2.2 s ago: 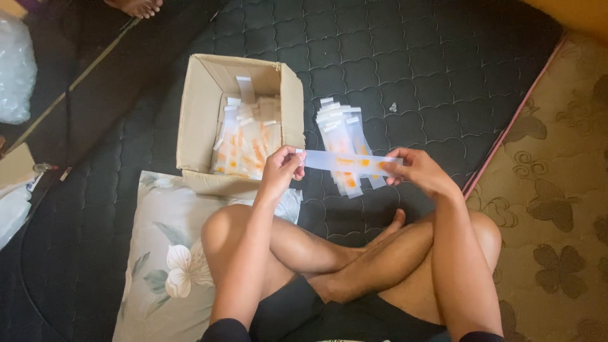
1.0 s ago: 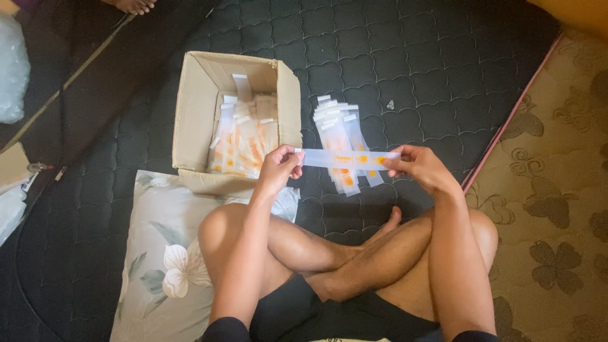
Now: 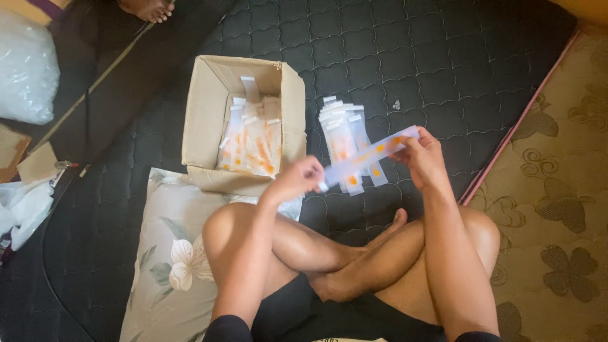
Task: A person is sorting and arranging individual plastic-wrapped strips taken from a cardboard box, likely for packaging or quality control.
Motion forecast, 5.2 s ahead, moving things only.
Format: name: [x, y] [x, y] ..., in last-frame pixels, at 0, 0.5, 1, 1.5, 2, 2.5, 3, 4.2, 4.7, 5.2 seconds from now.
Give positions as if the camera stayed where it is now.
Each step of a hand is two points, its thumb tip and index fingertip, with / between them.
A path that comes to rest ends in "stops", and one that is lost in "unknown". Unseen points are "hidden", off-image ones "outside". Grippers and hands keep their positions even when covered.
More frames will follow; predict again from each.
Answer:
translucent plastic strip with orange print: [369, 157] [353, 182] [345, 170] [338, 172] [338, 173] [334, 145] [386, 167] [360, 145] [362, 146] [355, 173]
left hand: [321, 176]/[323, 174] [350, 150]/[350, 149] [334, 136]/[335, 137] [331, 136]/[333, 137] [332, 139]/[334, 138] [303, 132]/[302, 130] [353, 173]/[352, 169] [307, 144]/[312, 144] [309, 147]/[315, 146] [342, 161]/[346, 156]
right hand: [400, 138]/[400, 134] [356, 148]/[367, 128] [347, 181]/[354, 161] [341, 202]/[339, 188] [337, 203]/[335, 191] [375, 165]/[373, 158] [348, 163]/[353, 162] [392, 143]/[394, 142] [392, 148]/[396, 146] [354, 160]/[359, 150]

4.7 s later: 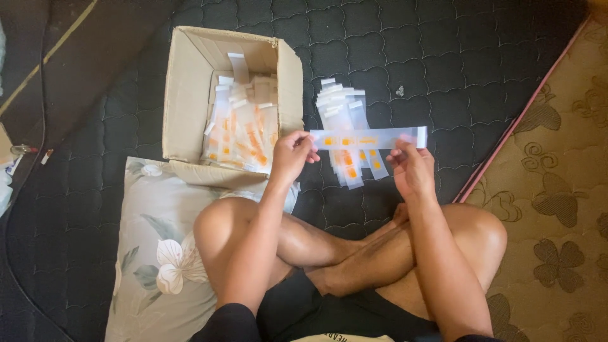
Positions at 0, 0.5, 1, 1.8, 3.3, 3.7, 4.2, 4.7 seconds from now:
translucent plastic strip with orange print: [368, 139] [358, 168] [343, 160] [340, 158] [351, 163] [339, 177] stops
left hand: [310, 139]/[315, 138] [347, 155]/[349, 149] [330, 128]/[332, 126] [332, 125]/[332, 124] [343, 154]/[350, 144] [335, 136]/[335, 138] stops
right hand: [399, 141]/[404, 140] [358, 153]/[363, 142] [345, 181]/[347, 169] [343, 208]/[341, 200] [368, 147]/[354, 150] [346, 175]/[340, 176] [341, 205]/[334, 207] [343, 205]/[336, 209]

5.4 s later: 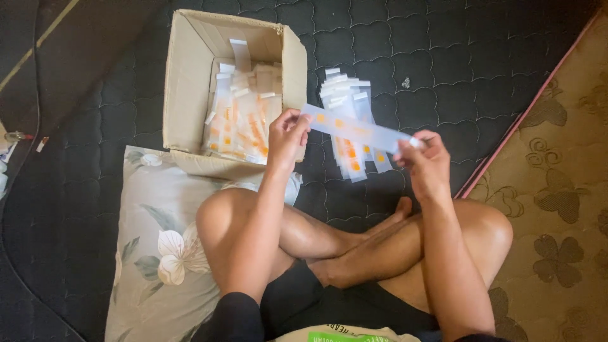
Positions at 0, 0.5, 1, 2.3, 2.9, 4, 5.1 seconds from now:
translucent plastic strip with orange print: [360, 131] [401, 154] [380, 137] [378, 136] [363, 159] [342, 166] [348, 135]
left hand: [309, 116]/[309, 118] [359, 156]/[359, 157] [325, 134]/[328, 133] [322, 132]/[326, 131] [350, 150]/[353, 143] [340, 132]/[339, 131] [313, 131]/[309, 127]
right hand: [402, 144]/[414, 136] [362, 153]/[364, 157] [408, 138]/[409, 140] [411, 137]/[412, 139] [369, 148]/[369, 143] [337, 213]/[334, 200] [397, 153]/[395, 145]

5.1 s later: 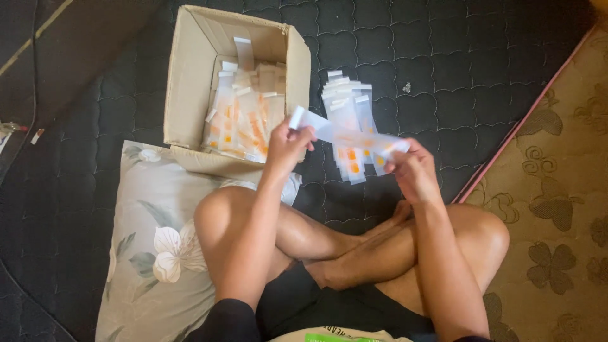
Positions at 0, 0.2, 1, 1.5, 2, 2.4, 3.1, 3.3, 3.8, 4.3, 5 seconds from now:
translucent plastic strip with orange print: [349, 137] [362, 129] [354, 136] [358, 134] [350, 144] [362, 169] [351, 230] [352, 205] [325, 201] [347, 199] [342, 186]
left hand: [314, 131]/[311, 128] [329, 134]/[325, 134] [320, 137]/[317, 138] [324, 136]/[319, 135] [315, 149]/[310, 147] [329, 196]/[323, 191] [337, 190]/[338, 190] [334, 169]/[335, 170] [324, 157]/[323, 158] [343, 152]/[343, 151] [337, 145]/[335, 145]
right hand: [396, 156]/[394, 148] [422, 137]/[405, 141] [403, 140]/[406, 136] [407, 139]/[410, 137] [395, 148]/[398, 148] [404, 150]/[405, 150] [345, 184]/[348, 177] [349, 185]/[355, 172] [322, 241]/[324, 224] [345, 241]/[348, 223] [342, 232]/[344, 220]

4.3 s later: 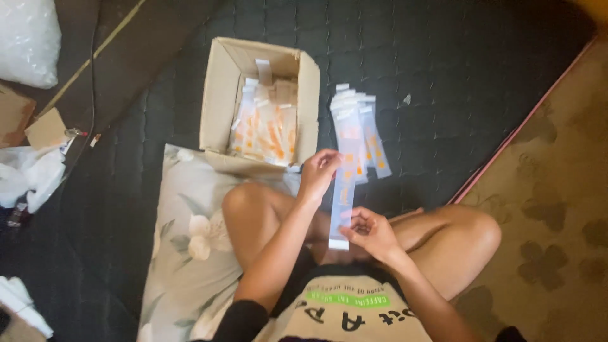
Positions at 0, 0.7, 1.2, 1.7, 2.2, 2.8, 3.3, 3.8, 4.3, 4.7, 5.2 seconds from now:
translucent plastic strip with orange print: [343, 199] [339, 188] [339, 184] [357, 204] [348, 194] [341, 187] [344, 180] [349, 155] [349, 149] [341, 149] [341, 149]
left hand: [341, 159]/[341, 159] [335, 154]/[334, 154] [329, 153]/[328, 152] [344, 200]/[342, 189] [341, 160]/[342, 160] [338, 152]/[339, 154] [339, 146]/[340, 148] [346, 129]/[347, 129] [355, 136]/[345, 124] [275, 124]/[277, 120] [257, 127]/[257, 129]
right hand: [340, 234]/[343, 219] [338, 226]/[340, 217] [348, 222]/[345, 223] [370, 195]/[357, 202] [358, 196]/[347, 196] [349, 225]/[338, 228] [350, 217]/[341, 217] [348, 185]/[348, 183] [347, 189]/[352, 180] [291, 165]/[293, 155] [261, 145]/[265, 137]

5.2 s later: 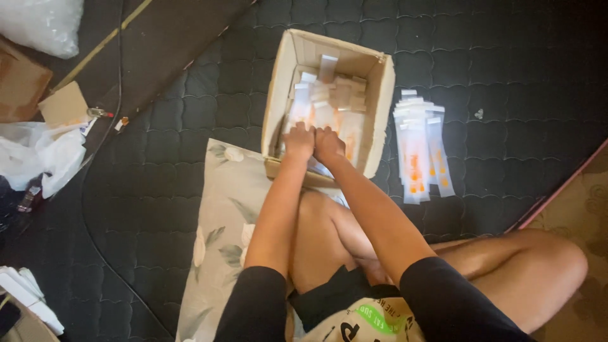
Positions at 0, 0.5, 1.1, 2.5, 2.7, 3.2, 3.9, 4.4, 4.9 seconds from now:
translucent plastic strip with orange print: hidden [318, 143] [399, 224] [428, 215] [431, 217] [450, 241] [433, 236] [424, 230] [423, 230]
left hand: [314, 125]/[310, 126] [310, 132]/[308, 124] [392, 219]/[392, 212] [387, 202]/[386, 198] [390, 204]/[390, 201] [427, 256]/[434, 237] [431, 191]/[430, 188] [424, 185]/[424, 182] [425, 185]/[424, 182]
right hand: [315, 144]/[319, 135] [322, 139]/[321, 136] [406, 227]/[403, 217] [476, 225]/[474, 220] [476, 232]/[477, 223] [465, 218]/[470, 203] [433, 247]/[445, 217] [420, 270]/[428, 240] [418, 271]/[426, 240]

